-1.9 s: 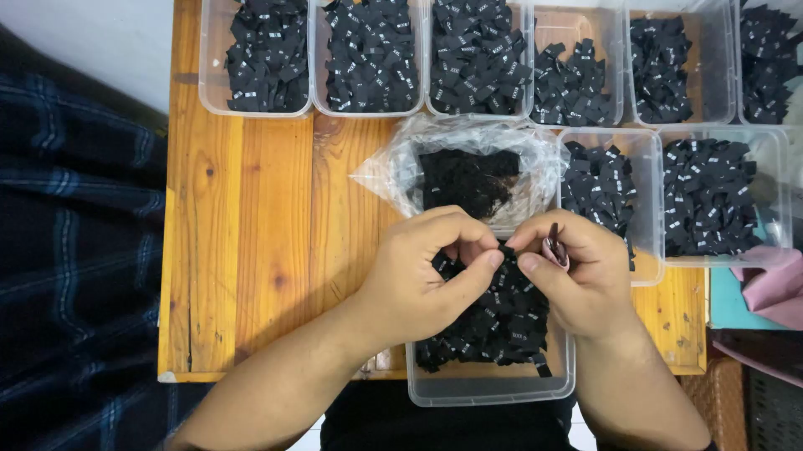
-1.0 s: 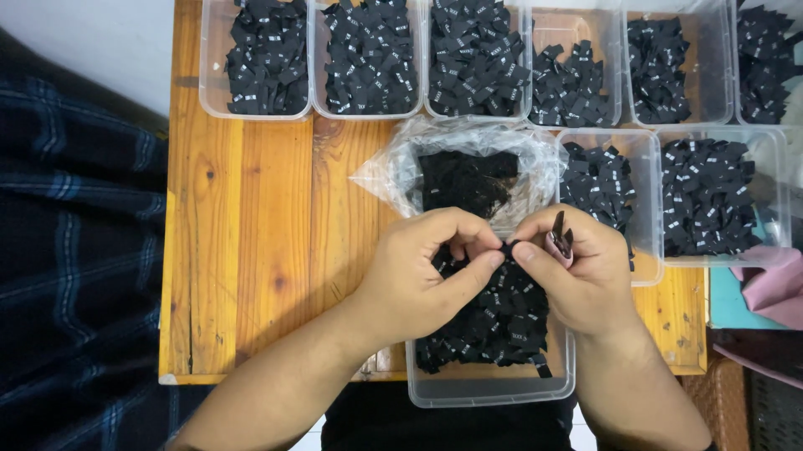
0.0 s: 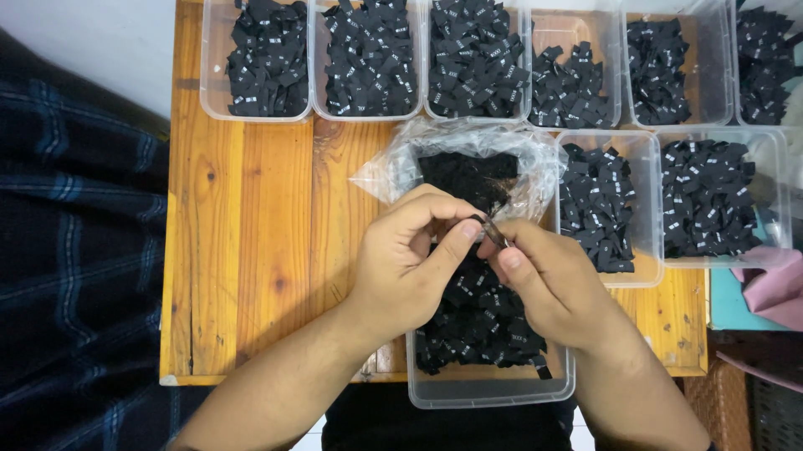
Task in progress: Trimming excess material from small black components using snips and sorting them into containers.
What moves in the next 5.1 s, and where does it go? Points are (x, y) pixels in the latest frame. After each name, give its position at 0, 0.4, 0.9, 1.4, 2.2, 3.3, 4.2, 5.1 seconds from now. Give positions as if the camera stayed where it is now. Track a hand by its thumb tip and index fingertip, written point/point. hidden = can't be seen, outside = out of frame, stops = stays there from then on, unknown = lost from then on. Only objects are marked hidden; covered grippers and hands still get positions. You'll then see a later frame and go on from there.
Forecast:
pink-handled thread snips: (498, 238) (498, 238) (496, 239) (495, 242) (494, 242) (504, 236) (505, 231) (549, 238)
small black fabric label: (477, 220) (479, 223) (480, 229) (482, 233) (484, 230) (481, 216) (471, 199) (497, 208)
left hand: (472, 221)/(482, 220) (474, 227)/(480, 228) (480, 232)/(483, 237) (479, 235)/(483, 243) (482, 232)/(481, 243) (472, 217)/(480, 210) (458, 211)/(450, 204) (464, 224)/(495, 198)
right hand: (506, 254)/(481, 253) (503, 253)/(489, 256) (501, 253)/(499, 268) (500, 255)/(499, 268) (499, 254)/(515, 275) (504, 249)/(504, 210) (511, 255)/(501, 228) (510, 234)/(509, 219)

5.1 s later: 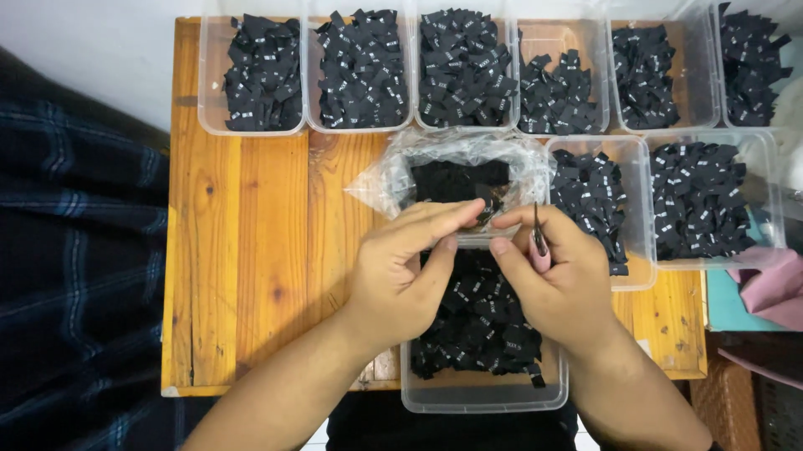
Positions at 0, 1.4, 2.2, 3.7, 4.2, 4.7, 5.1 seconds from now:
pink-handled thread snips: (538, 243) (542, 242) (505, 239) (490, 244) stops
small black fabric label: (483, 215) (489, 244) (472, 232) (468, 232) (470, 237) stops
left hand: (452, 232)/(480, 205) (481, 254)/(480, 245) (462, 233)/(466, 228) (461, 233)/(467, 234) (465, 237)/(469, 243) stops
right hand: (500, 240)/(498, 225) (498, 247)/(501, 241) (507, 252)/(482, 246) (490, 260)/(490, 268) (487, 260)/(493, 273) (488, 262)/(501, 277) (490, 260)/(505, 280)

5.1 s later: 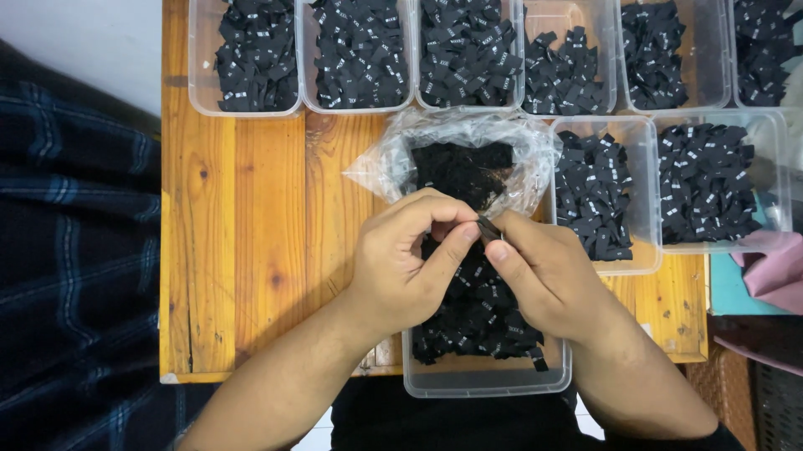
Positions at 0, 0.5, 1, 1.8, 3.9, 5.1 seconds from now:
pink-handled thread snips: (492, 232) (491, 231) (515, 214) (516, 207) (631, 204) (619, 222)
small black fabric label: (478, 223) (479, 222) (480, 211) (480, 201) hidden hidden
left hand: (472, 224)/(475, 230) (473, 224)/(473, 230) (469, 216)/(481, 206) (470, 213)/(464, 184) unknown
right hand: (494, 244)/(509, 265) (493, 244)/(514, 265) (519, 226)/(510, 255) (514, 225)/(519, 184) (656, 210)/(648, 168) (571, 217)/(571, 195)

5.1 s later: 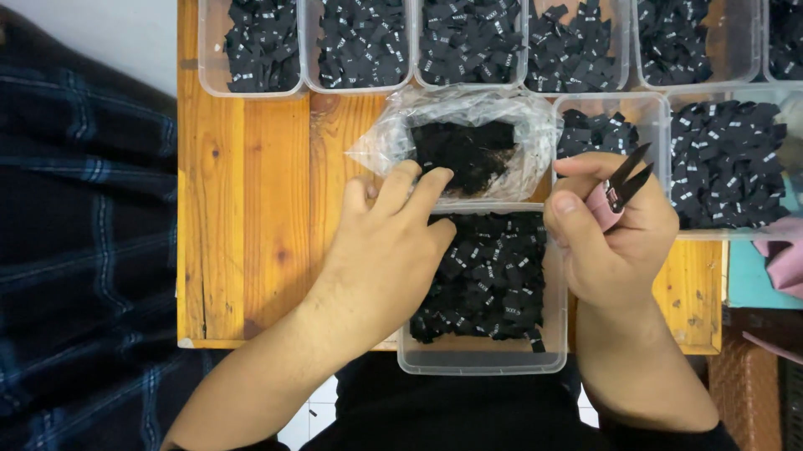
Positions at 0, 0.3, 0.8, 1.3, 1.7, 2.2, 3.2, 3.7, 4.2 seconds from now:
pink-handled thread snips: (612, 197) (606, 199) (587, 202) (534, 239) (567, 211) (580, 207) (522, 203) (512, 215) (512, 215)
small black fabric label: hidden hidden hidden (473, 227) (501, 217) (511, 193) (469, 172) (463, 188) (466, 188)
left hand: (425, 241)/(433, 244) (407, 239)/(412, 250) (409, 239)/(418, 248) (460, 237)/(464, 232) (475, 224)/(490, 205) (514, 212)/(509, 204) (462, 179)/(466, 166) (458, 186)/(462, 196) (463, 188)/(465, 195)
right hand: (563, 191)/(565, 169) (557, 193)/(554, 173) (539, 199)/(537, 176) (486, 258)/(489, 233) (524, 207)/(527, 223) (534, 199)/(533, 200) (522, 214)/(507, 180) (511, 224)/(510, 199) (508, 225)/(509, 199)

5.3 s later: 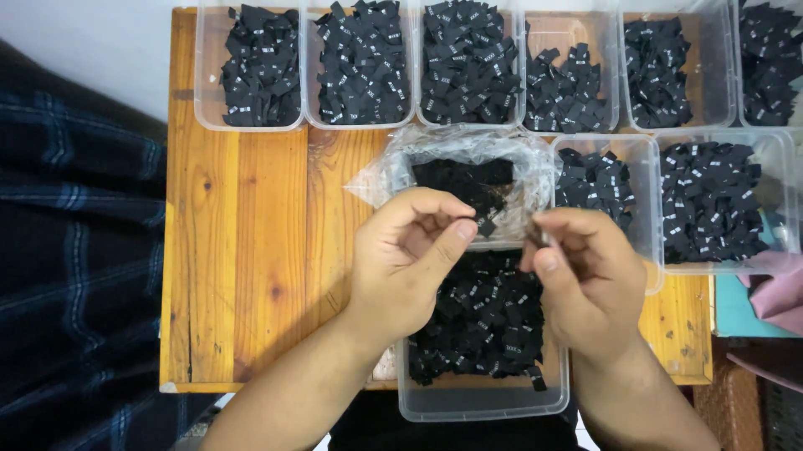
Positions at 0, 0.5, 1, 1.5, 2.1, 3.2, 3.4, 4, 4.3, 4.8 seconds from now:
pink-handled thread snips: (546, 241) (562, 261) (560, 260) (551, 246) (515, 242) (516, 243) (516, 242) (519, 233) (561, 251) (595, 244)
small black fabric label: (484, 224) (505, 250) (506, 248) (483, 222) (480, 222) (481, 225) (482, 226) (469, 210) (495, 225) hidden
left hand: (472, 226)/(471, 215) (491, 252)/(486, 241) (499, 249)/(512, 234) (479, 229)/(491, 211) (474, 224)/(480, 217) (477, 227)/(485, 222) (478, 227)/(484, 222) (466, 217)/(472, 188) (482, 235)/(476, 193) (500, 251)/(496, 213)
right hand: (540, 253)/(536, 223) (518, 257)/(520, 241) (517, 250)/(518, 247) (559, 263)/(524, 219) (513, 250)/(511, 229) (513, 250)/(513, 230) (516, 249)/(514, 231) (525, 242)/(516, 204) (510, 255)/(526, 198) (532, 229)/(537, 222)

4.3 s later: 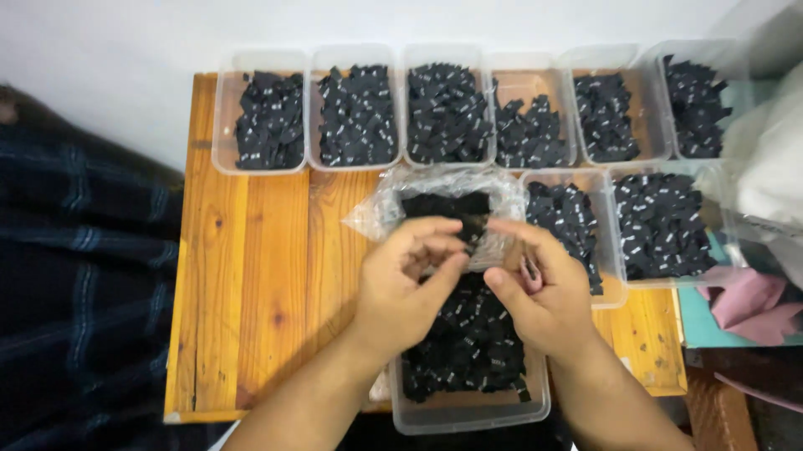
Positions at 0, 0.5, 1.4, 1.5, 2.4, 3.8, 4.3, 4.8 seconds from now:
pink-handled thread snips: (529, 267) (558, 260) (590, 256) (526, 300) (518, 275) (511, 243) (511, 176) (490, 146)
small black fabric label: hidden hidden hidden hidden (466, 278) (450, 243) (463, 178) hidden
left hand: (461, 255)/(454, 220) (476, 266)/(470, 234) (364, 195)/(366, 184) (357, 192)/(357, 180) (417, 240)/(424, 237) (444, 249)/(437, 244) (406, 222)/(408, 218) (387, 203)/(385, 193)
right hand: (488, 272)/(498, 223) (504, 249)/(509, 243) (550, 251)/(537, 248) (490, 303)/(478, 297) (471, 286)/(473, 279) (465, 249)/(466, 249) (474, 183)/(473, 180) (477, 160)/(477, 143)

